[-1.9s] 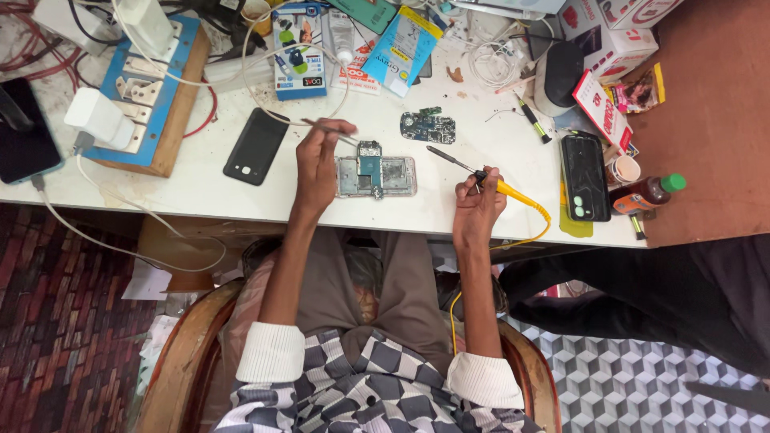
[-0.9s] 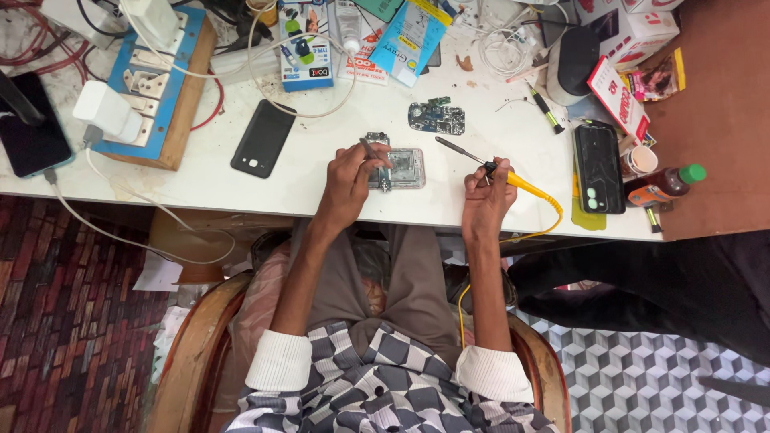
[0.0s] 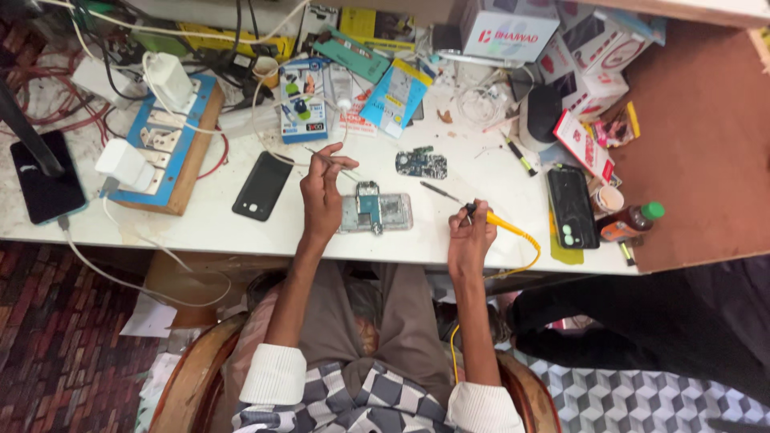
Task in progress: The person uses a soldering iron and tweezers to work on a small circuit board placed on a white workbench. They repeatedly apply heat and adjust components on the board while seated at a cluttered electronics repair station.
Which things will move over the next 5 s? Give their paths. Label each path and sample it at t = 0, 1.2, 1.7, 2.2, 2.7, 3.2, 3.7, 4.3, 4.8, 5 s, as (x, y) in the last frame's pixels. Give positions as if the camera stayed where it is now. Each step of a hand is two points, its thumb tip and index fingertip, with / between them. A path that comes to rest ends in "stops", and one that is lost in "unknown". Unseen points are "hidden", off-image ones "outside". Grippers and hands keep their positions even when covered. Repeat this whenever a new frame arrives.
yellow soldering iron: (484, 214) (482, 214) (450, 214) (447, 215) (444, 218) (444, 217) (445, 217) (446, 215) stops
metal tweezers: (333, 165) (345, 166) (346, 169) (344, 166) (348, 162) (350, 166) (346, 165) (343, 170) stops
left hand: (334, 159)/(343, 148) (349, 165)/(353, 156) (348, 166)/(354, 159) (348, 165)/(352, 155) (352, 163)/(358, 154) (355, 166)/(359, 156) (352, 165)/(358, 158) (349, 167)/(353, 161) stops
right hand: (486, 204)/(475, 203) (488, 205)/(475, 204) (438, 206)/(436, 210) (432, 208)/(432, 213) (430, 210)/(430, 215) (431, 210)/(431, 216) (430, 210)/(430, 216) (432, 207)/(431, 214) stops

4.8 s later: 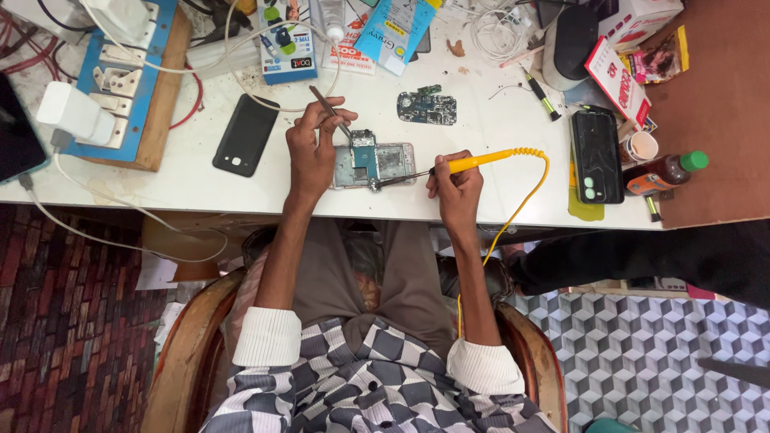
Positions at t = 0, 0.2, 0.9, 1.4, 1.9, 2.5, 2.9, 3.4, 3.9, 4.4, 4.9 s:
metal tweezers: (332, 113) (333, 115) (336, 118) (357, 130) (361, 138) stops
left hand: (339, 113)/(341, 102) (340, 114)/(343, 106) (341, 117)/(345, 111) (363, 138)/(369, 128) (366, 142)/(372, 141) (367, 145)/(371, 144) stops

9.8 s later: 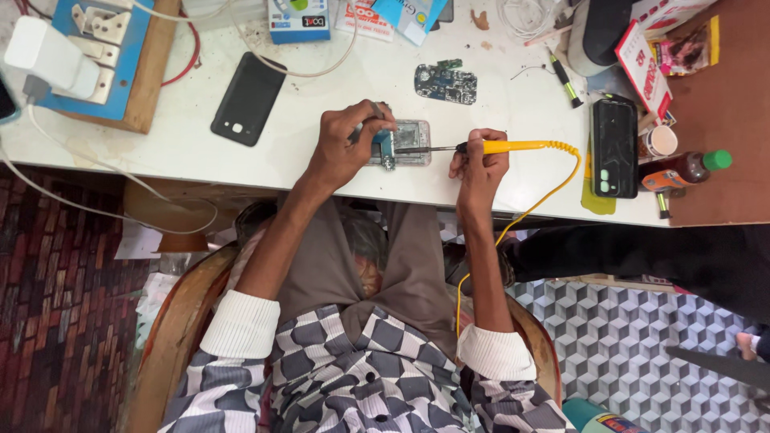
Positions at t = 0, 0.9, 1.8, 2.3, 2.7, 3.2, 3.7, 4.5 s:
metal tweezers: (378, 113) (377, 112) (378, 112) (376, 112) (378, 113) (376, 112) (354, 93) (347, 81)
left hand: (384, 121)/(386, 124) (386, 119)/(388, 123) (384, 119)/(387, 124) (383, 117)/(388, 124) (384, 120)/(389, 125) (382, 119)/(386, 122) (363, 97)/(368, 89) (355, 82)/(359, 63)

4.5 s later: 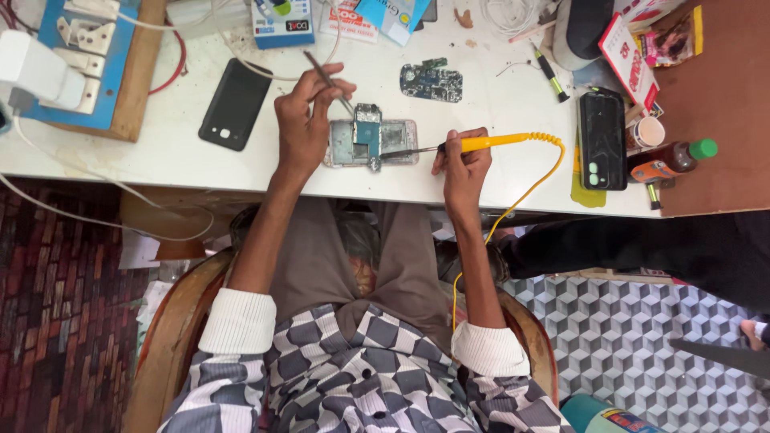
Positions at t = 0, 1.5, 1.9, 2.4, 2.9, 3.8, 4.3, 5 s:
metal tweezers: (330, 83) (361, 128) (346, 107) (346, 96) (347, 96) (354, 95) (358, 95) (363, 97)
blue L-shaped circuit board: (367, 133) (382, 138) stops
left hand: (338, 83)/(341, 65) (363, 140)/(372, 128) (357, 115)/(358, 101) (352, 100)/(356, 85) (357, 99)/(360, 86) (362, 103)/(367, 93) (365, 103)/(371, 95) (370, 107)/(378, 99)
right hand: (452, 131)/(455, 141) (460, 126)/(459, 135) (472, 126)/(467, 134) (463, 130)/(460, 137) (462, 130)/(460, 140) stops

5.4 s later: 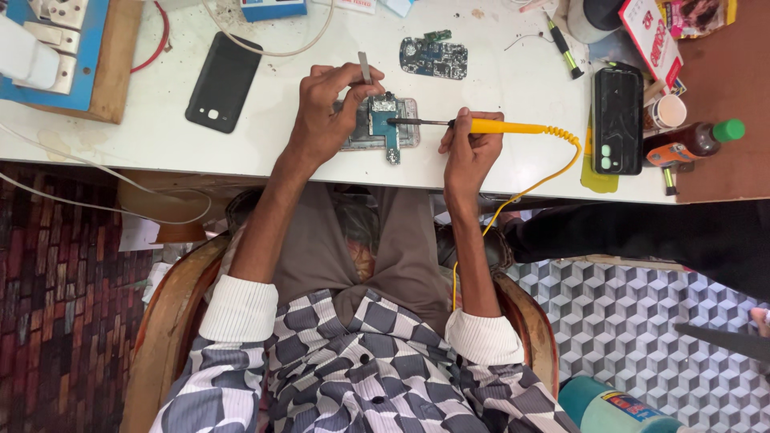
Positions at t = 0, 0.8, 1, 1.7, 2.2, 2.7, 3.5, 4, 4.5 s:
left hand: (372, 85)/(380, 80) (375, 90)/(381, 89) (369, 85)/(362, 23) (365, 86)/(360, 10) (369, 88)/(353, 6) (370, 90)/(366, 17) (375, 88)/(381, 22) (376, 87)/(384, 23) (372, 95)/(376, 37)

